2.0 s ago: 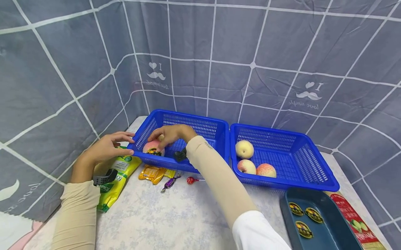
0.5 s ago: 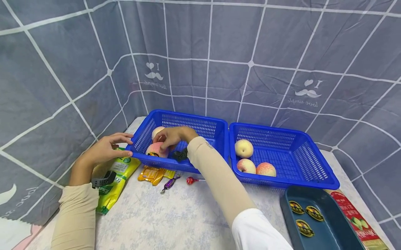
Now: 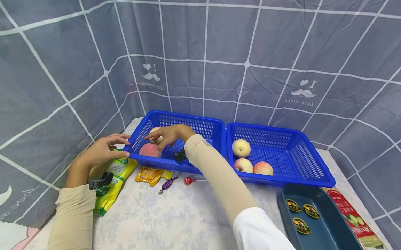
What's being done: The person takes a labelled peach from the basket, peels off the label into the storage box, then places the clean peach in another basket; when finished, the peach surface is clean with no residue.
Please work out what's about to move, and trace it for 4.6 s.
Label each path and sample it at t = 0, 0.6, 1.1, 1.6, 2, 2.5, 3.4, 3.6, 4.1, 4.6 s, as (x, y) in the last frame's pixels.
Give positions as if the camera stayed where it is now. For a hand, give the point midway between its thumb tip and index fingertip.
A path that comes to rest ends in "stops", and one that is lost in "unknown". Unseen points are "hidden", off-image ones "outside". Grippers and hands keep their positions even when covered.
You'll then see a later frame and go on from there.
pink and yellow peach: (150, 151) (149, 152) (150, 151) (159, 138) (204, 160) (236, 215) (241, 203) (240, 202) stops
black and gold oval label: hidden hidden hidden (156, 144) (199, 168) (232, 223) (247, 205) (246, 202) (246, 202) (285, 200)
left hand: (127, 150) (127, 151) (127, 151) (126, 150) (127, 150) (127, 149) (196, 183) (228, 207) (239, 203) (238, 199)
right hand: (148, 147) (146, 151) (146, 151) (157, 135) (201, 158) (234, 211) (243, 199) (243, 198) (245, 196) (289, 197)

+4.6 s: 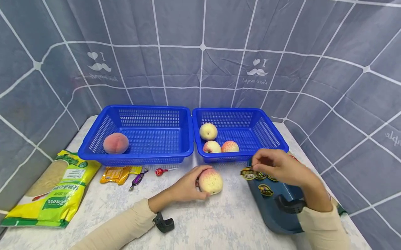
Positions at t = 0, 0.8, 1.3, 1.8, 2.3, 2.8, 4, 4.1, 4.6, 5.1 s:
pink and yellow peach: (211, 182) (210, 182) (210, 182) (216, 168) (228, 112) (229, 128) (226, 134) stops
black and gold oval label: (249, 174) (280, 191) stops
left hand: (209, 182) (209, 182) (209, 182) (215, 167) (227, 110) (228, 128) (121, 129) (105, 133) (88, 148) (86, 150)
right hand: (251, 170) (279, 187) (280, 183) (279, 144) (278, 147) (279, 146) (277, 138) (270, 130) (172, 112) (112, 133)

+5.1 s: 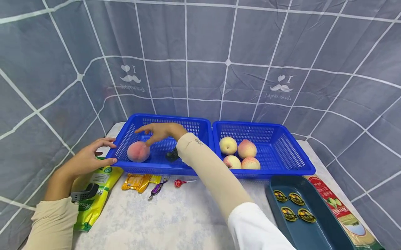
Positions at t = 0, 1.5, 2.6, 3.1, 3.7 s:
pink and yellow peach: (138, 151) (184, 155) (238, 207) (238, 206) (236, 203)
left hand: (112, 155) (114, 155) (119, 152) (212, 197) (237, 203)
right hand: (137, 141) (178, 158) (236, 203) (237, 203) (241, 195)

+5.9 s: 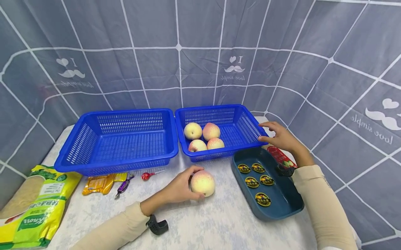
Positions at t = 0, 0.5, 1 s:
pink and yellow peach: (202, 184) (227, 123) (236, 130)
left hand: (202, 183) (225, 124) (235, 128)

